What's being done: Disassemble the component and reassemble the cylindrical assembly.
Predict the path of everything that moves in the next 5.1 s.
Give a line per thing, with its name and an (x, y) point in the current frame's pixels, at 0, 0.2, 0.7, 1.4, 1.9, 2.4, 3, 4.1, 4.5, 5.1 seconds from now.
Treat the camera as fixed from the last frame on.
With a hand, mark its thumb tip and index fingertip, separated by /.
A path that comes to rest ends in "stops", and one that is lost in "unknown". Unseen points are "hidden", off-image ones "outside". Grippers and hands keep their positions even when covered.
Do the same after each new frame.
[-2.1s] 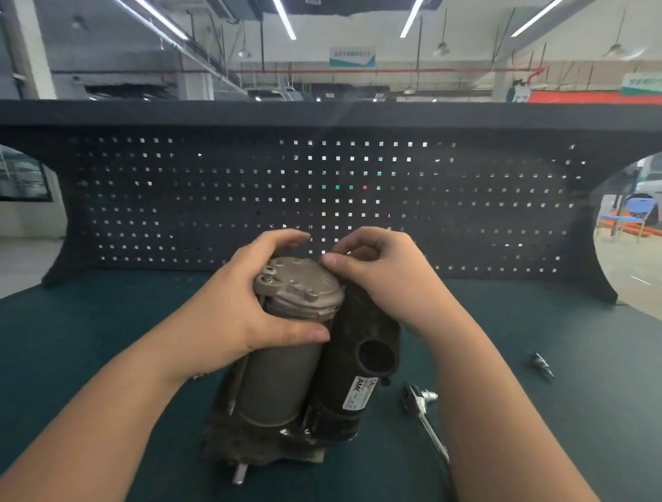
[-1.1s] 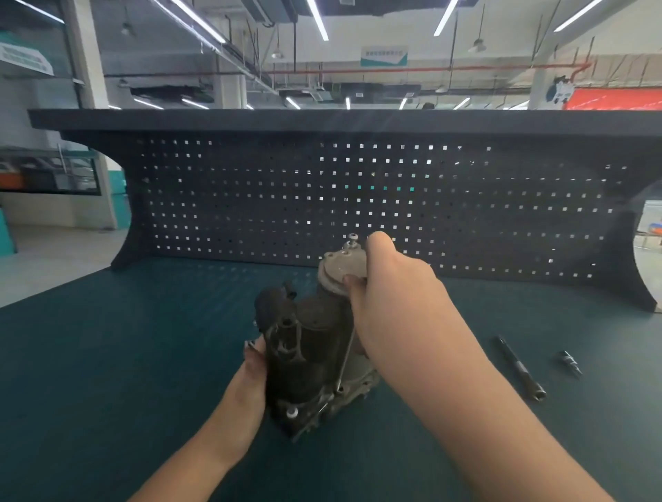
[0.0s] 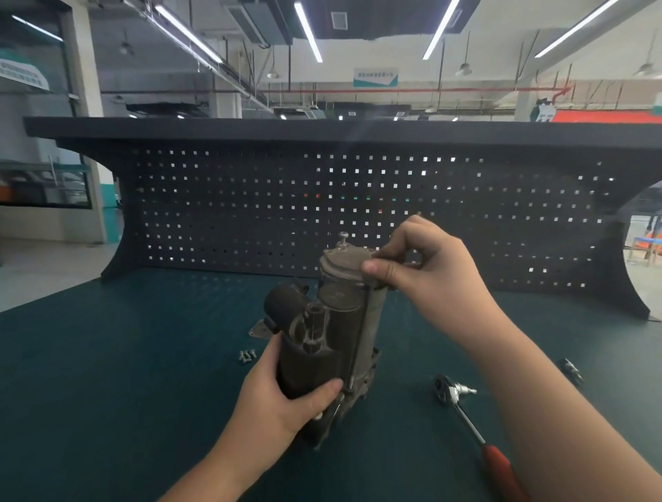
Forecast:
metal and black cylindrical compressor assembly: (326, 342) (324, 336) (323, 336) (316, 338) (316, 337) (315, 337) (314, 336) (316, 338) (349, 342) (341, 334)
left hand: (348, 389)/(328, 338) (339, 384)/(321, 330) (337, 385)/(315, 336) (333, 382)/(314, 335) (335, 385)/(315, 337) (332, 384)/(314, 339) (333, 382)/(311, 336) (340, 380)/(310, 339) (369, 411)/(332, 364) (365, 398)/(325, 367)
right hand: (358, 266)/(385, 269) (343, 279)/(360, 250) (342, 319)/(377, 327) (350, 329)/(366, 340) (348, 330)/(366, 342) (350, 330)/(368, 343) (350, 328)/(364, 339) (349, 337)/(354, 350) (413, 269)/(404, 272) (407, 278)/(398, 268)

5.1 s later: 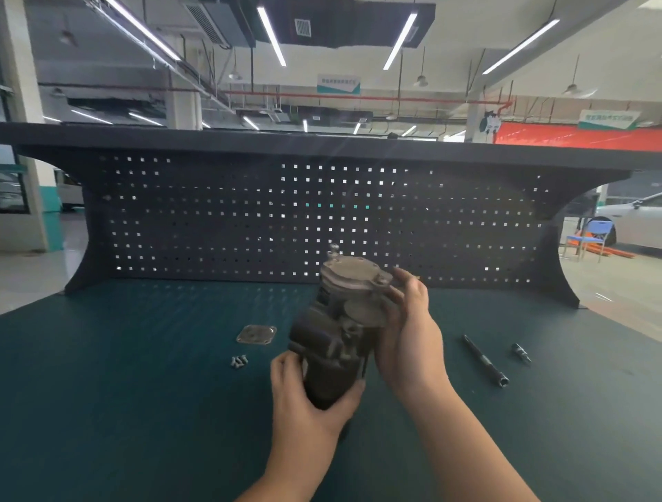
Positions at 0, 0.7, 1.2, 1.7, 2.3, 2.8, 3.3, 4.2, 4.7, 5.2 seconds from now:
metal and black cylindrical compressor assembly: (339, 333) (311, 331) (310, 328) (311, 327) (311, 331) (317, 327) (312, 334) (347, 349) stops
left hand: (361, 387)/(327, 363) (322, 362)/(300, 329) (323, 361)/(299, 333) (323, 362)/(299, 335) (324, 360)/(299, 334) (332, 358)/(304, 341) (282, 356)/(268, 338) (279, 377)/(299, 384) (321, 347)/(311, 341) (319, 346)/(324, 339)
right hand: (394, 282)/(386, 274) (334, 344)/(339, 346) (330, 341)/(333, 344) (330, 340)/(338, 342) (331, 344)/(331, 341) (283, 353)/(333, 292) (307, 346)/(346, 294) (398, 300)/(393, 285) (404, 302)/(395, 288) (405, 305)/(396, 288)

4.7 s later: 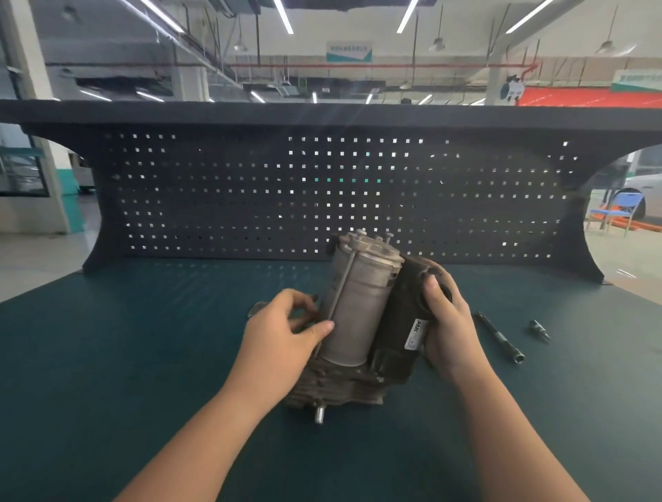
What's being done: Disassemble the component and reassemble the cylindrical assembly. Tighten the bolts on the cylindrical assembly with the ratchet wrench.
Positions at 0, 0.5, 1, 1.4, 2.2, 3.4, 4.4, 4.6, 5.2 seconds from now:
metal and black cylindrical compressor assembly: (357, 326) (358, 325) (359, 326) (359, 330) (352, 322) (338, 308) (345, 308) (345, 307) (353, 307)
red-handled ratchet wrench: hidden hidden hidden hidden (504, 284) (448, 245) (429, 208) (445, 198) (448, 212)
left hand: (329, 323)/(319, 317) (328, 322)/(333, 315) (330, 328)/(336, 334) (414, 284)/(381, 194) (403, 260)/(390, 247) (309, 187)/(337, 190) (374, 220)/(389, 213) (365, 214)/(384, 203) (362, 216)/(369, 191)
right hand: (417, 277)/(407, 263) (418, 280)/(408, 263) (419, 280)/(407, 262) (421, 279)/(412, 258) (463, 237)/(465, 243) (390, 223)/(393, 202) (399, 219)/(400, 235) (379, 214)/(384, 182) (426, 183)/(402, 176)

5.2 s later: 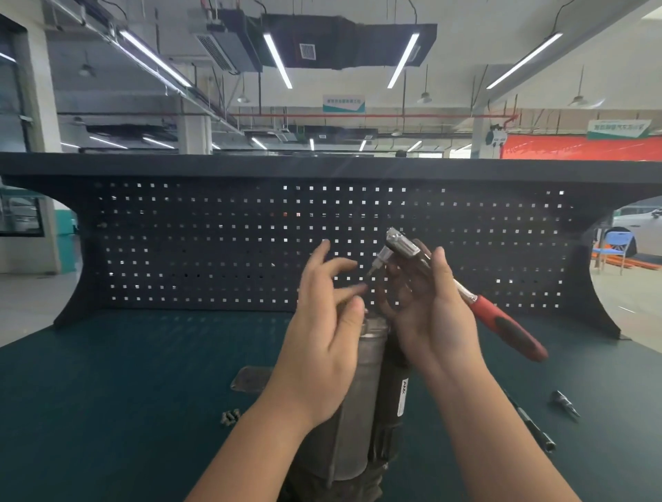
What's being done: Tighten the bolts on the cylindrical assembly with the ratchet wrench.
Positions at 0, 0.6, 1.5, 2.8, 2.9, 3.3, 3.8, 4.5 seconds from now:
metal and black cylindrical compressor assembly: (352, 414) (357, 417) (355, 421) (344, 439) (348, 433) (358, 433) stops
red-handled ratchet wrench: (465, 295) (477, 270) (503, 270) (505, 303) (505, 306) (500, 289) (508, 299) (512, 328)
left hand: (361, 294)/(369, 264) (367, 297)/(379, 324) (393, 337)/(394, 320) (374, 282)/(383, 285) (382, 277)/(394, 289) (396, 280)/(405, 298) (385, 273)/(388, 299) (373, 275)/(395, 293)
right hand: (432, 248)/(404, 240) (426, 236)/(400, 248) (428, 236)/(400, 253) unknown

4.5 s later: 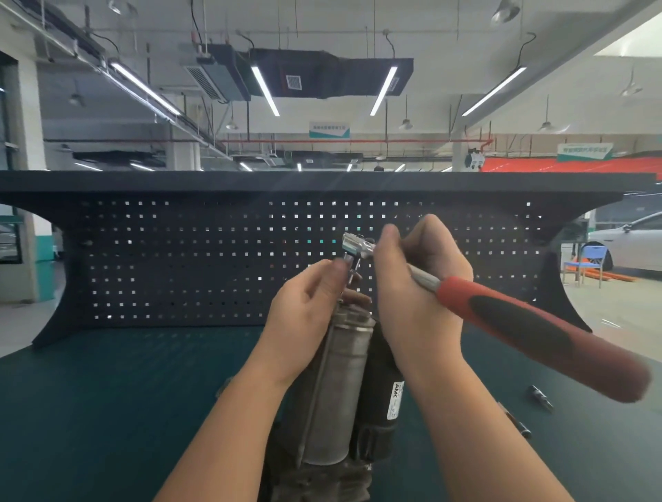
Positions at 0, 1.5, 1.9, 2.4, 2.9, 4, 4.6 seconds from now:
red-handled ratchet wrench: (460, 297) (471, 298) (457, 305) (458, 310) (477, 311) (473, 291) (447, 320)
left hand: (343, 260)/(367, 282) (356, 264)/(371, 262) (363, 267)/(377, 266) (364, 266)/(370, 264) (369, 272)/(365, 278) (368, 267)/(370, 264) (367, 272)/(372, 273)
right hand: (389, 225)/(410, 269) (406, 232)/(422, 265) (368, 226)/(389, 265) (375, 232)/(361, 222) (397, 240)/(383, 234) (388, 238)/(374, 230) (363, 242)/(344, 224)

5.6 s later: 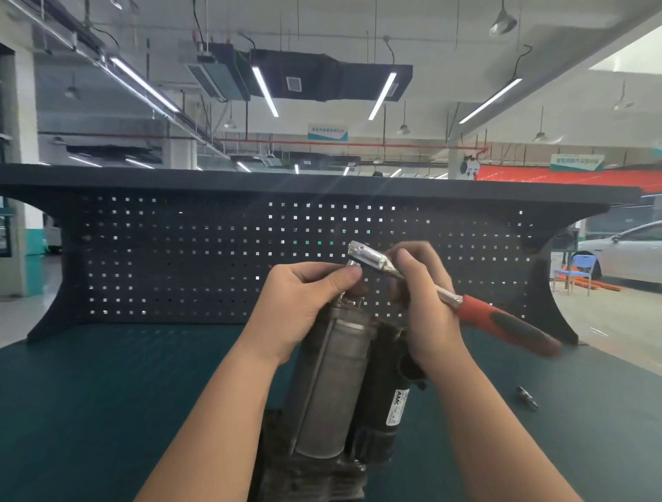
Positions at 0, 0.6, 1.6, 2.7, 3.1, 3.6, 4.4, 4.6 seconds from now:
metal and black cylindrical compressor assembly: (333, 406) (332, 404) (328, 403) (335, 407) (346, 410) (339, 405) stops
red-handled ratchet wrench: (457, 302) (471, 290) (449, 313) (487, 265) (487, 272) (489, 257) (429, 260) (473, 259)
left hand: (357, 271)/(365, 275) (368, 279)/(366, 273) (355, 271)/(369, 285) (343, 273)/(327, 318) (369, 297)/(382, 311) (359, 285)/(386, 316) (377, 271)/(385, 295) (375, 266)/(379, 281)
right hand: (389, 250)/(384, 260) (376, 244)/(384, 252) (360, 245)/(385, 267) (398, 237)/(432, 258) (393, 227)/(431, 257) (386, 233)/(426, 259) (360, 221)/(385, 257) (425, 223)/(408, 249)

